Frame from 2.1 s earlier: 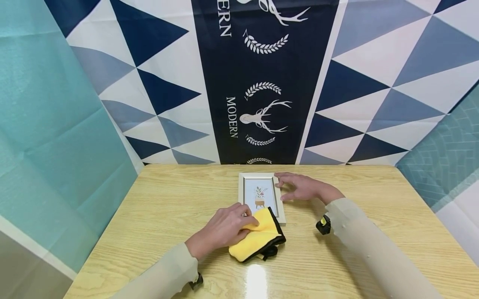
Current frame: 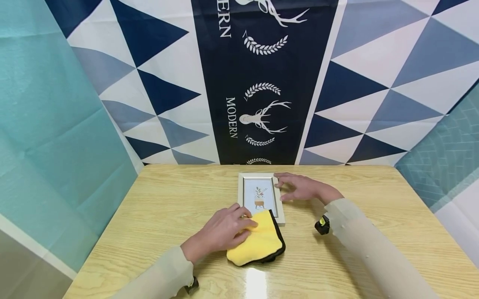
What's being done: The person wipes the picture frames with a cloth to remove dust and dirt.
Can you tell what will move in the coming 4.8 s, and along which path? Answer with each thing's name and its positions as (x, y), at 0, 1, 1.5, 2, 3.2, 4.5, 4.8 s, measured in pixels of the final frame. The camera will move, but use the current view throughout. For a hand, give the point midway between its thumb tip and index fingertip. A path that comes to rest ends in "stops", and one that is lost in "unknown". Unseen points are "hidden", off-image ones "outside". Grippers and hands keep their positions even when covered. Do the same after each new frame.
yellow cloth with black trim: (257, 239) (259, 238) (256, 235) (248, 220) (235, 213) (238, 198) (238, 190)
left hand: (262, 230) (264, 240) (261, 236) (251, 221) (241, 213) (243, 199) (244, 189)

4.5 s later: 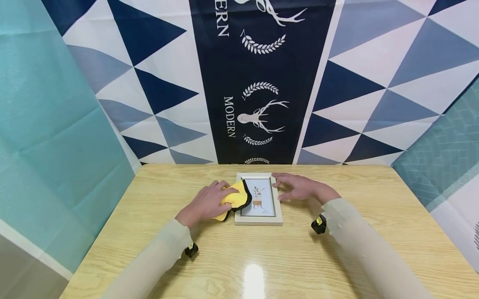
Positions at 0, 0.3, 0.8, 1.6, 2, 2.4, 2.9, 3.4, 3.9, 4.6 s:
yellow cloth with black trim: (236, 198) (236, 189) (236, 181) (236, 185) (236, 194) (236, 204) (237, 212) (236, 209) (237, 195) (236, 183)
left hand: (241, 198) (242, 189) (242, 179) (242, 185) (243, 194) (241, 205) (242, 212) (242, 208) (242, 193) (242, 183)

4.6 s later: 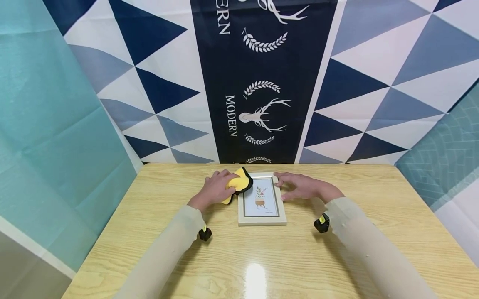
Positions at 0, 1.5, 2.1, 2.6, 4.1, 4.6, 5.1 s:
yellow cloth with black trim: (238, 183) (238, 212) (237, 208) (229, 195) (234, 183) (234, 183) (234, 192)
left hand: (244, 182) (242, 213) (241, 209) (233, 195) (242, 179) (243, 181) (242, 188)

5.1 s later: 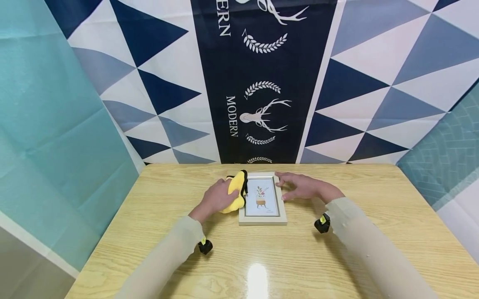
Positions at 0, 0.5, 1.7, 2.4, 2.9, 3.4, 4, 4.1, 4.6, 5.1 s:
yellow cloth with black trim: (236, 192) (236, 201) (235, 209) (232, 193) (232, 187) (234, 189) (236, 201) (236, 204) (236, 211) (236, 204)
left hand: (244, 188) (243, 195) (241, 207) (241, 192) (241, 184) (242, 186) (242, 199) (242, 200) (243, 207) (243, 199)

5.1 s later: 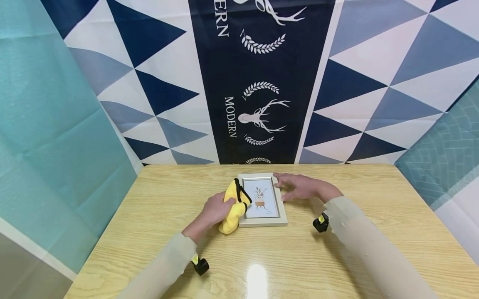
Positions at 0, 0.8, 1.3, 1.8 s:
yellow cloth with black trim: (235, 205) (235, 186) (226, 188) (202, 189)
left hand: (242, 200) (240, 179) (232, 180) (209, 183)

